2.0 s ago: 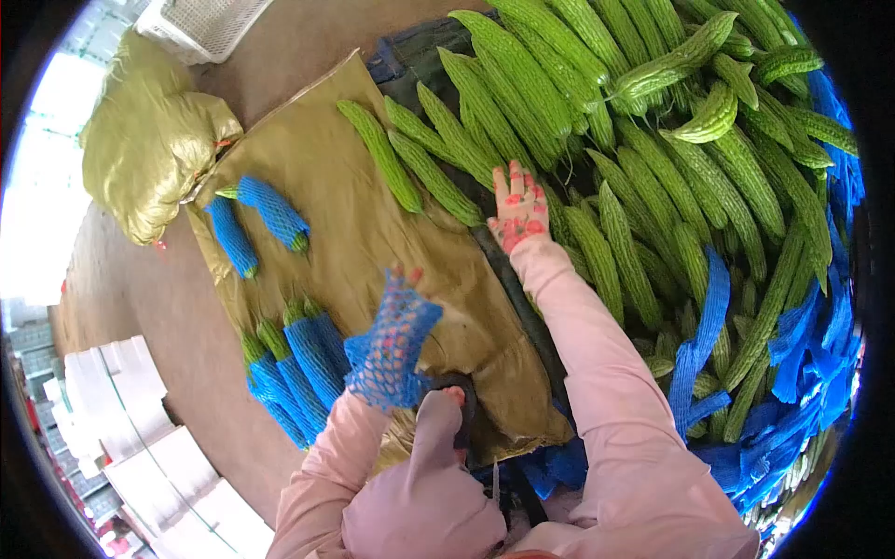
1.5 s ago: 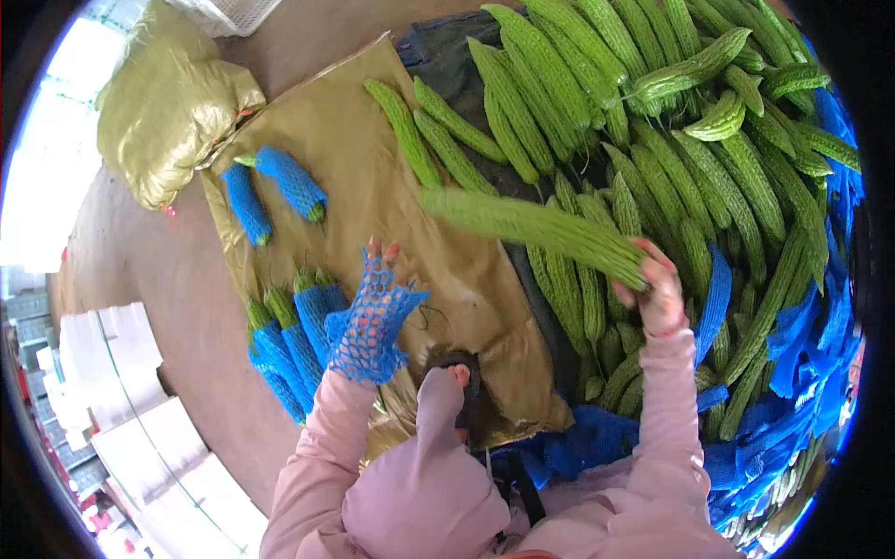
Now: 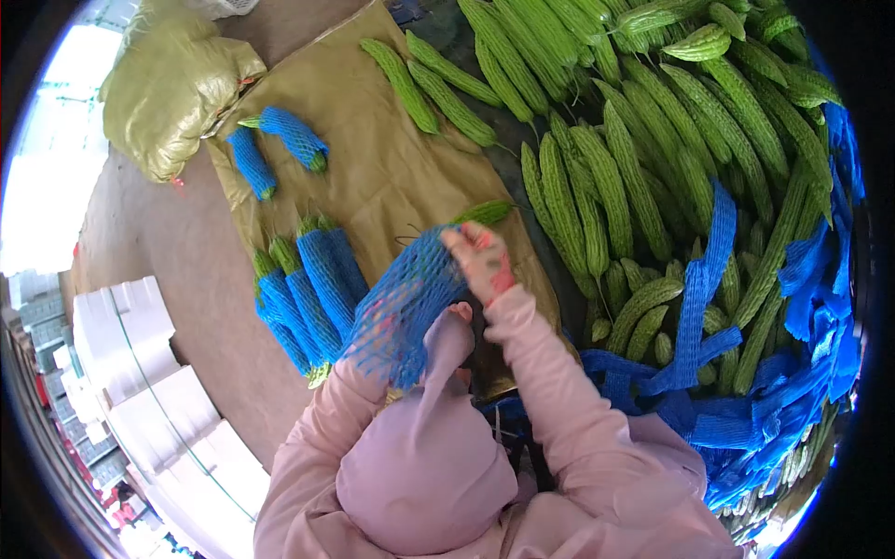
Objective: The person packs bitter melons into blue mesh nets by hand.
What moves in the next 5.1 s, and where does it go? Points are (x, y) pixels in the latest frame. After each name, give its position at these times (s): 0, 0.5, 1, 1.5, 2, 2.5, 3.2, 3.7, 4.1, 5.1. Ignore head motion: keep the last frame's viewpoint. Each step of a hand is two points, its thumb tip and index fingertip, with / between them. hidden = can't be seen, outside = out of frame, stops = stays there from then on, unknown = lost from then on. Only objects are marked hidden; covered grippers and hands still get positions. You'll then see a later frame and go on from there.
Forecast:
green bitter melon: (427, 273) (435, 254) (448, 246) (432, 272) (292, 316) stops
blue mesh net: (406, 300) (431, 259) (427, 264) (429, 277) (295, 323) stops
blue mesh net: hidden hidden hidden hidden hidden hidden (599, 389) (509, 318) (513, 318) (505, 293)
left hand: (410, 315)/(420, 286) (399, 297)/(406, 272) (374, 321)/(392, 286) (370, 346)/(375, 327) (305, 326)/(271, 312) (312, 320)/(274, 309) (523, 345)/(521, 322) (548, 321)/(544, 316) (524, 318)/(527, 299) (495, 291)/(508, 274)
right hand: (445, 238)/(443, 247) (489, 214)/(485, 218) (492, 240)/(490, 228) (454, 253)/(443, 244) (449, 312)/(448, 288) (560, 383)/(557, 361) (585, 382)/(596, 349) (547, 343)/(550, 298) (542, 332)/(532, 309) (511, 315)/(510, 307)

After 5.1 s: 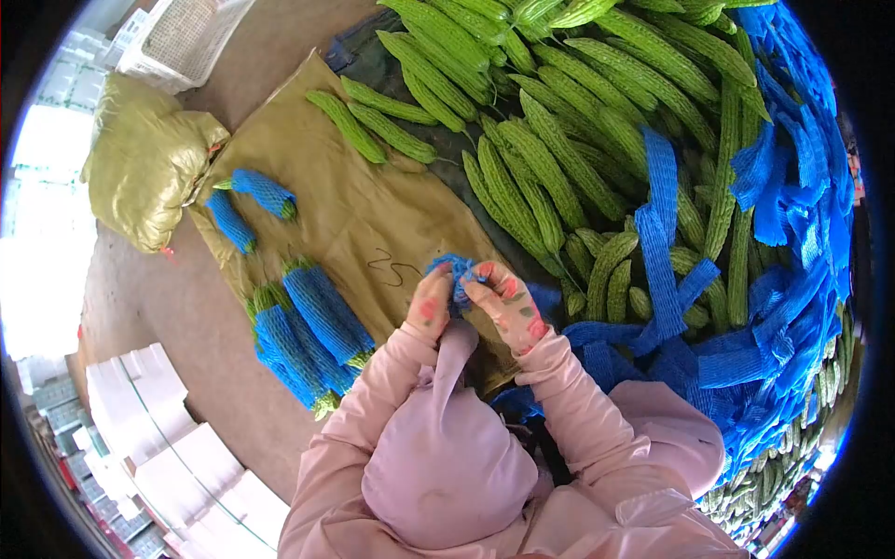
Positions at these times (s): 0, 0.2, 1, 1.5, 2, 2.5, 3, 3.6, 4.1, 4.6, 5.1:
green bitter melon: (564, 154) (564, 154) (564, 154) (555, 138) (424, 280) (406, 295) (397, 288) (416, 279) (327, 312) (319, 315) (319, 315)
blue mesh net: (456, 279) (462, 268) (425, 265) (417, 288) (332, 373) (370, 367) (369, 355) (420, 278) (328, 315) (320, 314) (320, 314)
left hand: (450, 281)/(459, 265) (468, 270)/(471, 260) (450, 242)/(445, 211) (437, 251)/(421, 207) (386, 335)/(386, 307) (400, 319)/(397, 311) (409, 313)/(407, 312) (394, 303)/(399, 279) (330, 339)/(314, 322) (282, 384)/(270, 381) (288, 380)/(280, 375)
right hand: (460, 295)/(459, 289) (441, 320)/(439, 311) (428, 336)/(421, 329) (579, 192)/(590, 161) (465, 261)/(445, 244) (406, 327)/(417, 297) (403, 294)/(399, 302) (455, 238)/(463, 239) (343, 348)/(339, 323) (476, 329)/(471, 316) (552, 358)/(554, 344)

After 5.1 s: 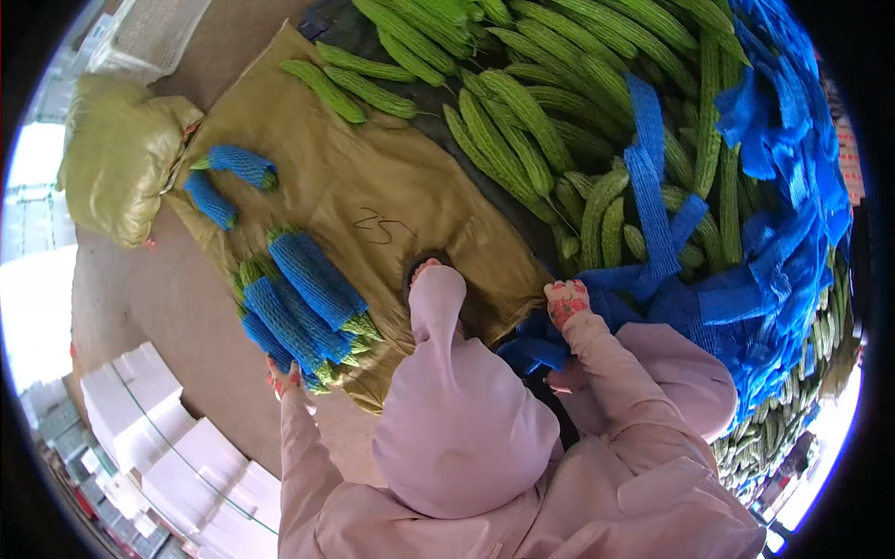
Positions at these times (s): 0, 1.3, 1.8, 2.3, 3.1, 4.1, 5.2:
green bitter melon: (527, 117) (527, 117) (527, 117) (527, 117) (527, 117) (435, 174) (364, 227)
blue mesh net: hidden (403, 203) (418, 222) (432, 200) (410, 198) (356, 265) (357, 308)
left hand: (282, 358)/(273, 354) (422, 234)/(427, 228) (404, 234)/(394, 218) (409, 230)/(418, 210) (450, 215)/(453, 198) (399, 202)/(385, 177) (395, 278)/(382, 252)
right hand: (550, 306)/(550, 291) (423, 255)/(421, 209) (442, 239)/(436, 227) (434, 261)/(434, 252) (422, 304)/(416, 312) (497, 164)/(468, 129) (359, 245)/(365, 254)

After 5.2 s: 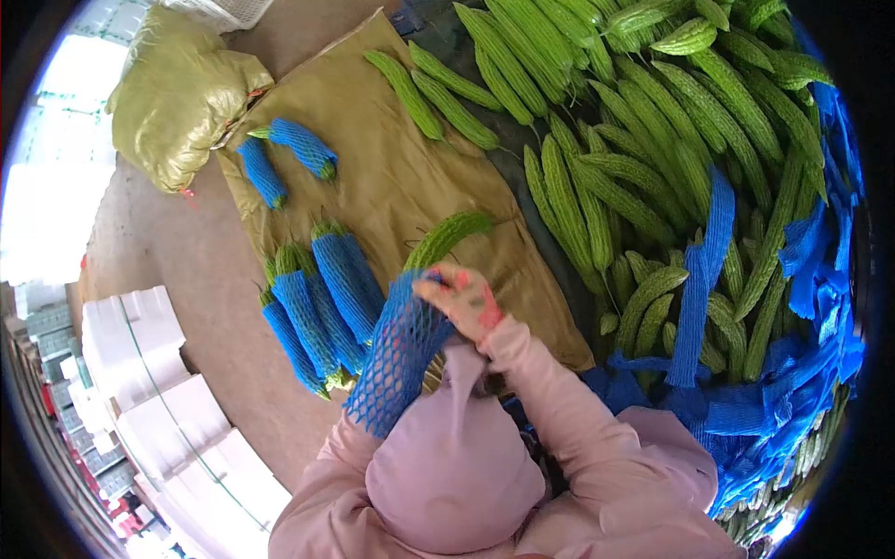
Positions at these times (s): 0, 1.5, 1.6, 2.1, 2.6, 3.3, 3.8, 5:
green bitter melon: (424, 266) (326, 298) stops
blue mesh net: (399, 349) (326, 301) stops
blue mesh net: hidden hidden hidden hidden hidden (577, 318) (532, 301) (518, 299)
blue mesh net: (691, 314) (691, 314) (691, 314) (691, 314) (691, 314) (706, 319) stops
left hand: (440, 321)/(434, 292) (327, 303)/(297, 289) (322, 310)/(298, 289) (392, 311)/(387, 289) (444, 311)/(450, 290) (524, 327)/(523, 320) (519, 302)/(522, 299) (514, 304)/(528, 280)
right hand: (416, 286)/(418, 293) (570, 335)/(580, 318) (578, 349)/(591, 332) (599, 380)/(598, 371) (634, 381)/(634, 376) (599, 339)/(603, 342) (524, 337)/(537, 323) (489, 356)/(499, 354)

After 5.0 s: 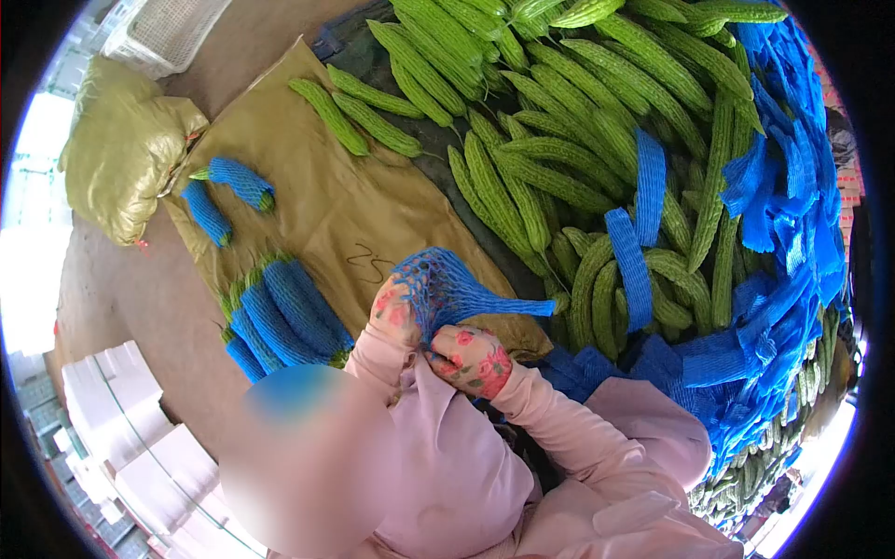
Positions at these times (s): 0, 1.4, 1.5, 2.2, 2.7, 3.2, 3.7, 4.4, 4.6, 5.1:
green bitter melon: hidden hidden hidden (626, 165) (409, 297) (388, 299) (413, 302) (278, 327) stops
blue mesh net: (450, 291) (402, 295) (396, 300) (401, 327) (360, 382) (370, 325) (415, 299) (278, 327) stops
blue mesh net: (649, 186) (649, 186) (649, 186) (691, 145) (590, 316) (590, 316) (590, 316) (590, 316) (584, 314) (564, 307)
left hand: (447, 296)/(456, 271) (457, 203)/(468, 202) (423, 230)/(437, 228) (452, 276)/(452, 239) (385, 315)/(392, 289) (370, 317)/(372, 290) (390, 359)/(385, 325) (258, 370)/(230, 365) (264, 367)/(234, 360) (308, 331)/(290, 308)
right hand: (434, 351)/(443, 347) (561, 246)/(568, 233) (663, 202)/(682, 175) (647, 155)/(630, 133) (421, 292)/(387, 300) (397, 259)/(399, 266) (429, 269)/(416, 274) (451, 306)/(450, 286) (498, 314)/(504, 288) (550, 342)/(547, 339)

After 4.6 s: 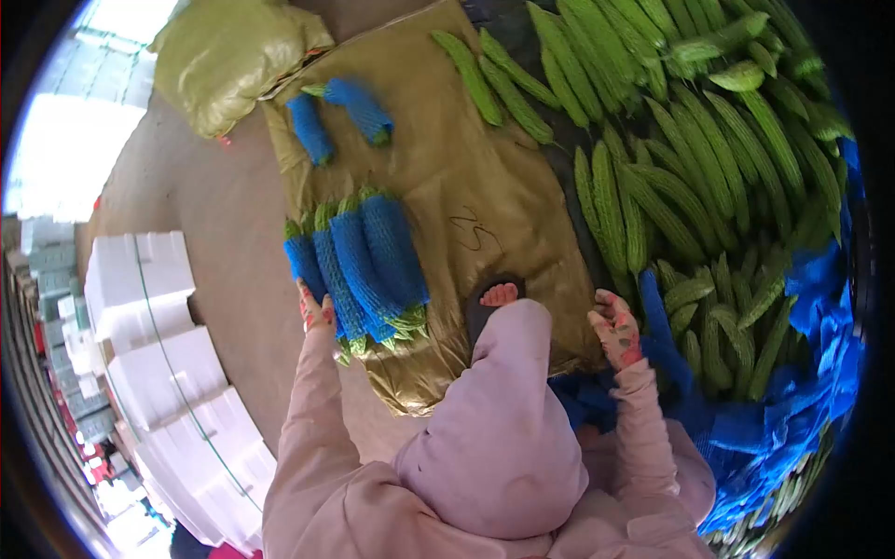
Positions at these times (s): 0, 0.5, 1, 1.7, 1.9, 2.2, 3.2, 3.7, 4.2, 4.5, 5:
blue mesh net: (658, 343) (650, 329) (639, 313) (580, 287) (585, 260) (588, 276) (574, 273) (543, 247) (491, 268) (496, 290) (474, 328)
green bitter melon: hidden hidden hidden hidden hidden hidden (643, 186) (643, 186) (634, 182) (630, 185) (628, 196)
left hand: (326, 297)/(295, 280) (409, 274)/(399, 245) (575, 293)/(575, 280) (558, 279)/(553, 262) (580, 310)/(594, 291) (532, 259)/(544, 246) (551, 273)/(559, 253) (547, 267)/(556, 234) (517, 230)/(530, 214) (513, 245)/(538, 230) (510, 299)/(518, 267)
right hand: (590, 317)/(600, 295) (616, 360)/(613, 356) (594, 317)/(593, 300) (579, 288)/(583, 274) (573, 273)/(578, 264) (545, 301)/(552, 293) (538, 317)/(541, 304) (504, 336)/(505, 322) (636, 235)/(649, 226) (627, 252)/(646, 240) (611, 255)/(582, 248)

